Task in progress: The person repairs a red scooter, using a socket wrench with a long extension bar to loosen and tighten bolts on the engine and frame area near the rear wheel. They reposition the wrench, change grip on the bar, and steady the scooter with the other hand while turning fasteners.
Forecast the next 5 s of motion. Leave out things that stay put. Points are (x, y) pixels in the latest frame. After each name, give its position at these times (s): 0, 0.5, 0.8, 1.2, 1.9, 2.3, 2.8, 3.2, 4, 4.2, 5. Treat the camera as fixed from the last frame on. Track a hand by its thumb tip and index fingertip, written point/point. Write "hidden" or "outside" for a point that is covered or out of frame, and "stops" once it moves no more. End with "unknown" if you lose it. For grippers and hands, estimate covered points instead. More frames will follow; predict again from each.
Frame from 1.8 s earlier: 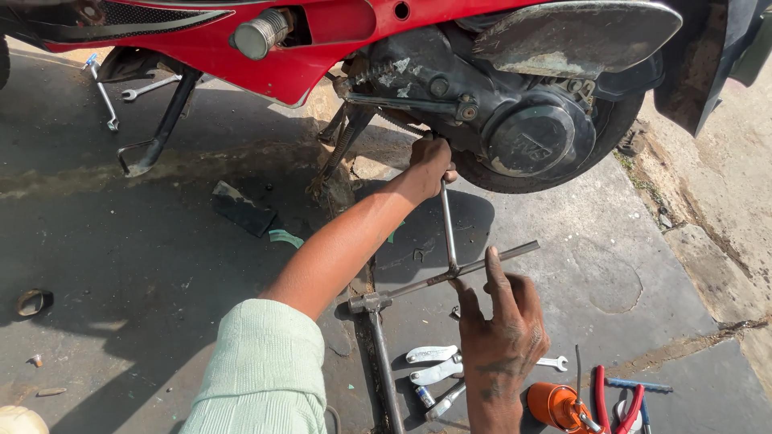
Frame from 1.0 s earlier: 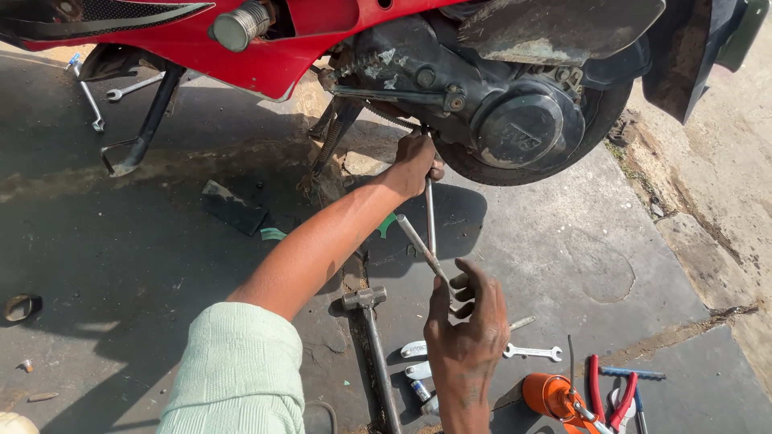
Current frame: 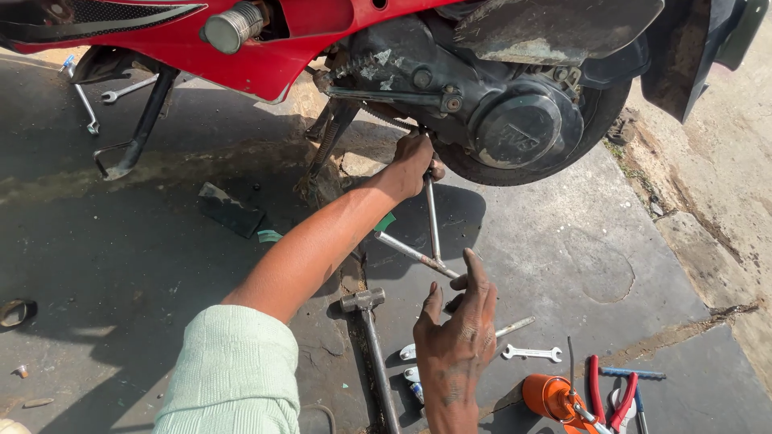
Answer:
steel T-handle socket wrench: (434, 231) (436, 233) (432, 224) (435, 230) (448, 228) (442, 231) (440, 231) (439, 228) (430, 219) (428, 216) (429, 212)
left hand: (423, 144)/(427, 147) (421, 140)/(429, 140) (422, 140)/(430, 140) (422, 140)/(430, 141) (426, 140)/(432, 135) (425, 143)/(432, 135) (423, 140)/(430, 142) (425, 142)/(431, 139) (424, 143)/(434, 141) (429, 175)/(432, 161) (433, 278)/(429, 243)
right hand: (437, 268)/(470, 252) (419, 268)/(476, 262) (448, 270)/(433, 283) (446, 271)/(437, 292) (442, 284)/(433, 294) (442, 272)/(440, 279) (451, 264)/(436, 274) (434, 270)/(436, 277) (425, 260)/(434, 247) (422, 268)/(433, 248) (424, 269)/(444, 212)

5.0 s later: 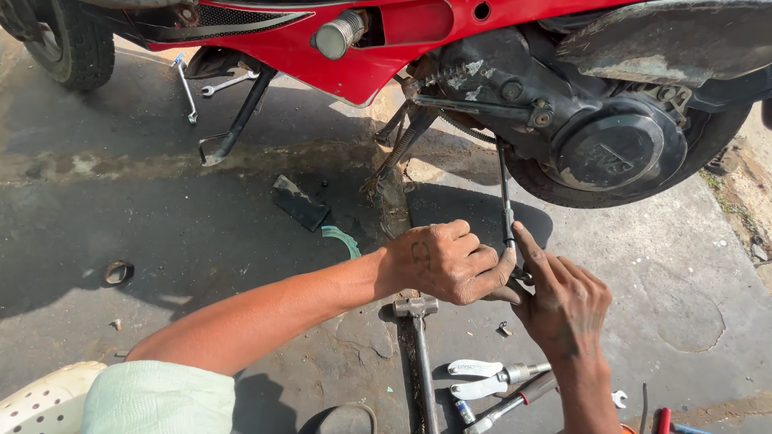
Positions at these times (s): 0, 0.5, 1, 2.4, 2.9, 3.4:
steel T-handle socket wrench: (508, 224) (512, 230) (502, 209) (551, 271) (563, 273) (579, 276)
left hand: (506, 292)/(507, 255) (506, 289)/(496, 275) (545, 308)/(531, 272) (547, 185)/(552, 187) (565, 220)/(564, 239) (596, 270)/(593, 289)
right hand: (492, 282)/(522, 226) (516, 296)/(489, 270) (498, 312)/(505, 309) (549, 334)/(568, 318) (573, 327)/(585, 314) (604, 337)/(578, 362)

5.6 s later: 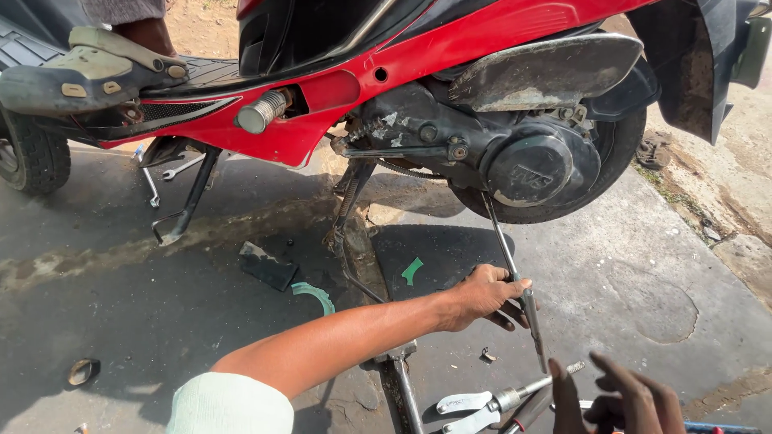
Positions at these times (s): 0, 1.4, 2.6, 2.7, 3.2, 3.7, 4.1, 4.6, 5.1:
steel T-handle socket wrench: (522, 293) (514, 281) (512, 278) (510, 277) (517, 279) (509, 281) (509, 278) (514, 271) (516, 274)
left hand: (530, 284)/(526, 296) (521, 274)/(520, 289) (519, 269)/(518, 283) (520, 268)/(518, 285) (523, 273)/(521, 288) (522, 272)/(516, 284) (520, 267)/(517, 283) (531, 255)/(528, 271) (524, 265)/(514, 271)
right hand: (546, 384)/(585, 375) (529, 334)/(533, 355) (529, 329)/(526, 337) (521, 328)/(531, 336) (519, 328)/(542, 337) (497, 329)/(532, 326) (500, 344)/(549, 334) (494, 346)/(531, 318) (566, 315)/(552, 332)

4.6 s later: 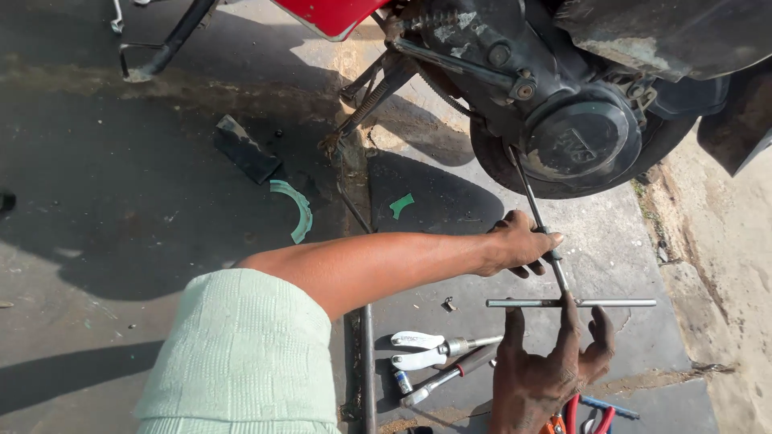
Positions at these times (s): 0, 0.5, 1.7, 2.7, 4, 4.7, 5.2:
steel T-handle socket wrench: (548, 247) (545, 250) (540, 244) (528, 239) (541, 247) (536, 247) (523, 230)
left hand: (565, 235)/(550, 250) (557, 243)/(538, 246) (544, 240)/(525, 245) (545, 232)/(521, 234) (551, 246)/(538, 258) (555, 272)/(534, 280) (534, 251)/(524, 254)
right hand: (511, 315)/(566, 297) (592, 302)/(565, 314) (540, 302)/(585, 294) (546, 320)/(549, 311) (548, 301)/(545, 313) (550, 312)/(530, 307) (546, 314)/(517, 318)

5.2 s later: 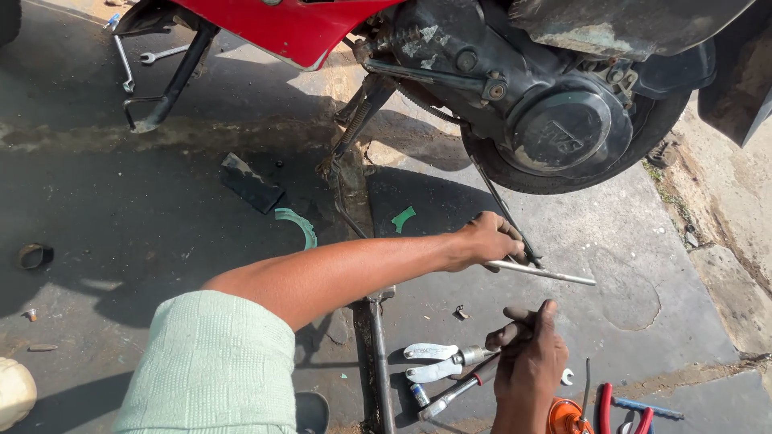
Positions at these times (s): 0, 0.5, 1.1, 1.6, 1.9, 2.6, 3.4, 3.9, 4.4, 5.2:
steel T-handle socket wrench: (513, 227) (450, 252) (484, 276) (526, 285) (508, 269) (526, 266) (511, 244) (520, 251) (518, 250) (513, 242)
left hand: (525, 246)/(517, 250) (436, 281)/(424, 270) (358, 311)/(360, 295) (441, 32)/outside (341, 47)/(325, 28) (337, 37)/(330, 29) (313, 27)/(302, 24) (308, 28)/(297, 32) (384, 48)/(355, 15) (521, 239)/(521, 259)
right hand: (540, 307)/(515, 314) (458, 295)/(453, 274) (490, 302)/(495, 271) (531, 289)/(536, 284) (516, 270)/(517, 266) (530, 273)/(538, 282) (505, 266)/(511, 273) (509, 273)/(517, 276) (543, 267)/(512, 254) (543, 286)/(615, 301)

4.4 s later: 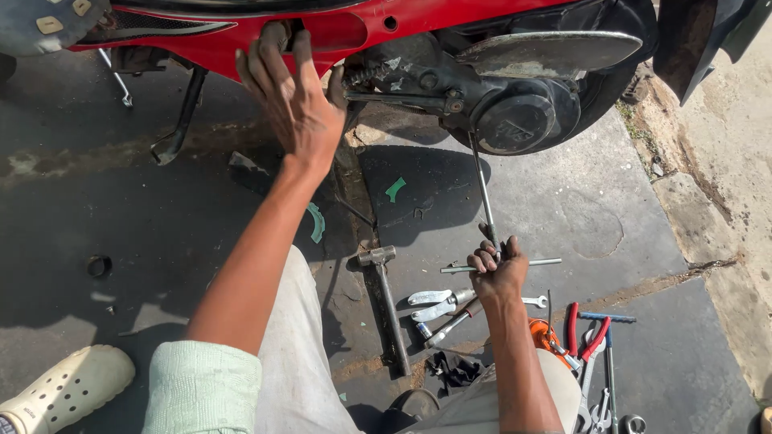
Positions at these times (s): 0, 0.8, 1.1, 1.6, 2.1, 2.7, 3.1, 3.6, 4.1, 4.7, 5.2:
steel T-handle socket wrench: (490, 223) (484, 218) (486, 211) (488, 210) (486, 216) (489, 223) (489, 221) (489, 221) (488, 218) (489, 216) (469, 206)
left hand: (343, 79)/(311, 58) (491, 214)/(493, 230) (493, 205)/(495, 222) (496, 208)/(499, 224) (499, 247)/(481, 276) (488, 271)/(477, 284) (496, 268)/(472, 286) (489, 272)/(477, 286) (482, 270)/(466, 276) (502, 269)/(465, 283) (486, 207)/(472, 202)
right hand: (512, 236)/(484, 227) (507, 257)/(566, 263) (490, 283)/(510, 252) (489, 254)/(495, 258) (490, 243)/(487, 265) (503, 230)/(491, 257) (497, 233)/(490, 257) (502, 235)/(495, 260) (501, 248)/(487, 245) (501, 249)/(480, 240) (476, 247)/(468, 243)

